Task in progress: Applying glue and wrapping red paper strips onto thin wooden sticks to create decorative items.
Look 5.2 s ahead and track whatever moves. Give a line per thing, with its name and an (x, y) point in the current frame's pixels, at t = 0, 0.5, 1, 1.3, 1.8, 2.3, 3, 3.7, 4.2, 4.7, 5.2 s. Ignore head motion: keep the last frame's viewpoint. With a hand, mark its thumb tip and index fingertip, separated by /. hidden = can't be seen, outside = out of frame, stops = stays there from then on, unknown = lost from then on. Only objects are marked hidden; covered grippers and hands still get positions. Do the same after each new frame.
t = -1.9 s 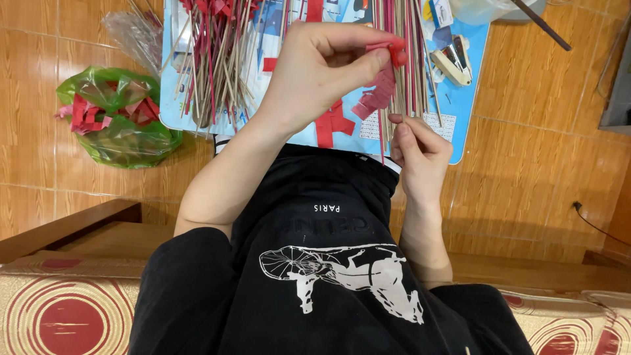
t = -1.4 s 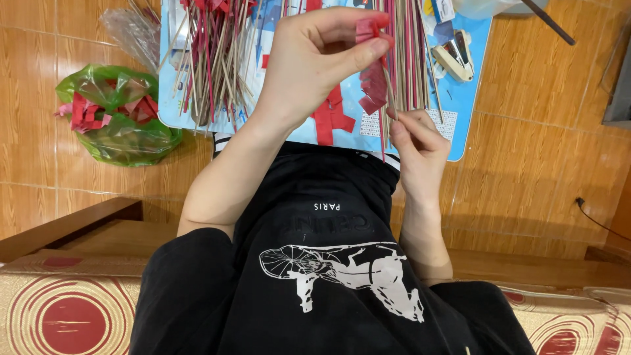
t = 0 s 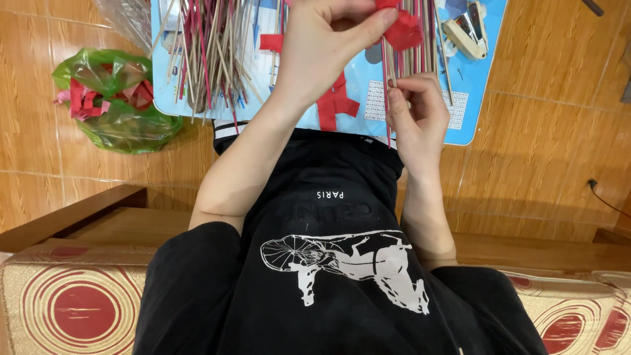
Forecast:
thin wooden stick: (390, 51) (389, 43) (385, 43) (386, 46) (388, 61) (392, 53) (388, 41) (351, 36) (354, 27) outside outside
red fringed paper strip: (400, 28) (407, 38) (404, 31) (402, 29) (397, 33) (393, 28) (384, 30) (317, 14) (315, 1) outside outside
long dark glue brush: (590, 4) (590, 4) (590, 4) (590, 4) (590, 4) (590, 4) (590, 4) (590, 4) outside outside (581, 85)
left hand: (386, 16)/(388, 13) (397, 24)/(394, 18) (388, 14)/(388, 15) (391, 21)/(384, 27) (394, 33)/(388, 37) (394, 55)/(398, 32) (390, 55)/(391, 46) (369, 51)/(365, 52) (368, 36)/(369, 35) (378, 6)/(380, 9) outside
right hand: (391, 89)/(395, 87) (388, 87)/(402, 82) (387, 85)/(380, 73) (391, 81)/(386, 69) (387, 84)/(388, 80) (398, 79)/(397, 78) (394, 74)/(408, 67) outside outside outside outside/(619, 95)

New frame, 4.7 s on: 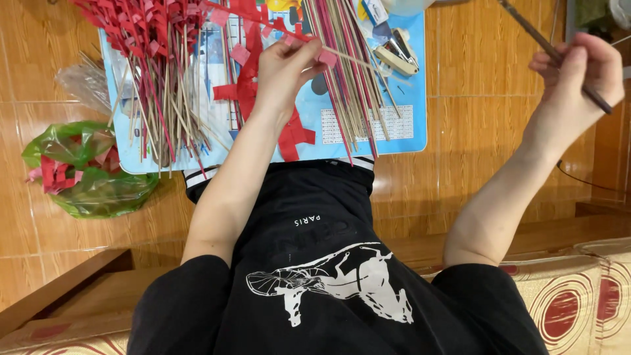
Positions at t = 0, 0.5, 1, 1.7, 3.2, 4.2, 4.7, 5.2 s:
thin wooden stick: (301, 38) (317, 17) (311, 19) (320, 38) (327, 47) (330, 51) (351, 72) (365, 70)
red fringed paper strip: (264, 22) (304, 12) (295, 16) (311, 32) (317, 30) (325, 30) (361, 43) (378, 38)
long dark glue brush: (544, 45) (459, 84) (507, 45) (385, 3) stops
left hand: (313, 42)/(316, 44) (332, 23)/(337, 24) (316, 22)/(321, 23) (319, 46)/(324, 40) (322, 50)/(322, 41) (329, 54)/(330, 46) (344, 88)/(341, 76) (347, 100)/(345, 89)
right hand: (577, 49)/(568, 42) (536, 78)/(528, 80) (560, 45)/(552, 48) (380, 77)/(373, 82) (351, 90)/(350, 85) (334, 91)/(334, 90) (328, 116)/(340, 114) (330, 129)/(336, 121)

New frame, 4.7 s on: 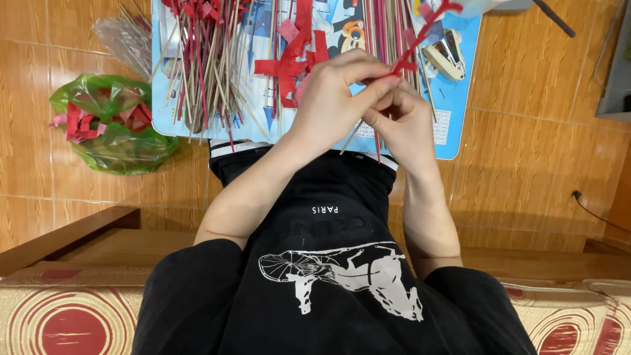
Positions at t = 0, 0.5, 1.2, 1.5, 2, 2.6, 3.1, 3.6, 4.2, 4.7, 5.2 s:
thin wooden stick: (398, 68) (414, 68) (402, 55) (414, 39) hidden hidden hidden hidden hidden hidden hidden
red fringed paper strip: (419, 39) (439, 37) (419, 16) outside hidden hidden hidden hidden hidden hidden hidden
red fringed paper strip: (320, 54) (320, 54) (320, 54) (320, 54) (320, 54) (320, 54) (320, 54) (295, 54) (374, 97) (380, 123) (370, 88)
left hand: (392, 83)/(389, 71) (393, 96)/(392, 85) (384, 90)/(380, 78) (375, 98)/(372, 85) outside (240, 18)/(278, 14) (297, 40)/(292, 23) (302, 22)/(297, 18) (356, 97)/(369, 86) (364, 143)/(387, 132) (354, 66)/(357, 47)
right hand: (362, 110)/(374, 110) (362, 123)/(369, 117) (365, 109)/(380, 116) (367, 105)/(372, 94) (364, 110)/(375, 89) (377, 87)/(374, 86) (396, 68)/(403, 69) (422, 68)/(419, 72) (394, 86)/(384, 81) (389, 93)/(383, 85) (369, 122)/(384, 129)

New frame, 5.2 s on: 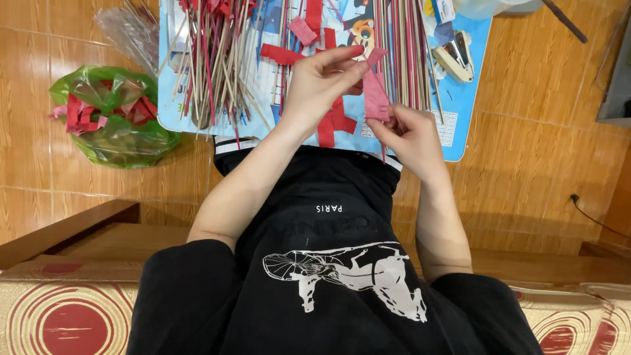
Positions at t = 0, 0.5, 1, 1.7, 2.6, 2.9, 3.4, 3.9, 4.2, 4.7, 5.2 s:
thin red-dyed wooden stick: hidden hidden hidden hidden (432, 49) (427, 62) (417, 62) (407, 66) (399, 61) (394, 62) (394, 62)
red fringed paper strip: (376, 89) (348, 75) (324, 58) (315, 47) (398, 96) (395, 113) (381, 131) (361, 42) (340, 53) (352, 51) (361, 51)
left hand: (358, 68)/(361, 48) (337, 60)/(347, 60) (322, 47)/(323, 34) (320, 53)/(310, 21) (380, 172)/(396, 139) (376, 90)/(391, 60) (388, 88)/(394, 82) (367, 6)/outside outside/(363, 1) outside (374, 5)/(369, 19)
right hand: (371, 123)/(386, 130) (457, 93)/(453, 74) (613, 25)/(602, 25) (588, 27)/(575, 22) (405, 89)/(392, 90) (400, 115)/(386, 116) (402, 113)/(380, 115) (431, 124)/(413, 117) (420, 127)/(408, 117) (405, 128)/(395, 121) (395, 127)/(388, 117)

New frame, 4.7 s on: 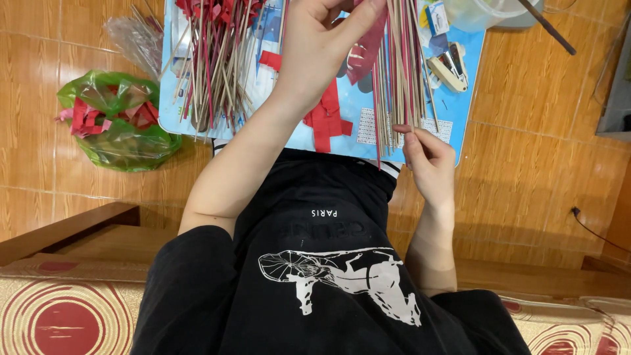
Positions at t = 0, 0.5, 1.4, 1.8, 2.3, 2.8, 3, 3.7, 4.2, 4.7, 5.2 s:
thin red-dyed wooden stick: (397, 69) (397, 69) (405, 77) (403, 73) (395, 72) (392, 77) (392, 77) (393, 76) (388, 76) (389, 76) (392, 80)
red fringed paper strip: (366, 47) (369, 51) (380, 61) (380, 59) (375, 66) (391, 35) (397, 35) (402, 46) (407, 68) stops
left hand: (374, 3)/(381, 4) (379, 14)/(374, 27) (390, 25)/(403, 19) (382, 13)/outside (377, 22)/(379, 5) (380, 20)/(358, 5) (384, 27)/(384, 23) (391, 31)/(386, 22) (398, 42)/(395, 43) (397, 45)/(398, 38) (397, 51)/(392, 40)
right hand: (407, 134)/(397, 127) (397, 132)/(390, 122) (402, 130)/(399, 125) (407, 128)/(408, 123) (403, 128)/(408, 124) (398, 131)/(408, 124) (394, 133)/(404, 126) (396, 129)/(399, 123) (387, 129)/(391, 122) (385, 124)/(395, 117) (389, 120)/(389, 118)

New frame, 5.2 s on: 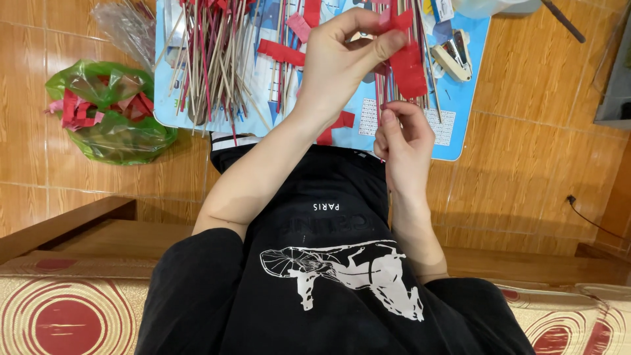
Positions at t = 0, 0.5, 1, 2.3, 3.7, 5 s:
thin red-dyed wooden stick: (390, 71) (387, 81) (384, 81) (395, 82) (385, 85) (388, 72)
red fringed paper strip: (407, 59) (410, 65) (405, 69) (389, 87) (407, 83) (406, 84)
left hand: (397, 40)/(391, 28) (392, 45)/(391, 31) (395, 49)/(393, 58) (389, 63)/(397, 63) (383, 74)/(386, 69) (394, 76)/(388, 67)
right hand: (388, 113)/(387, 110) (388, 114)/(388, 109) (383, 113)/(385, 112) (396, 117)/(388, 117) (395, 130)/(383, 134) (387, 112)/(392, 100)

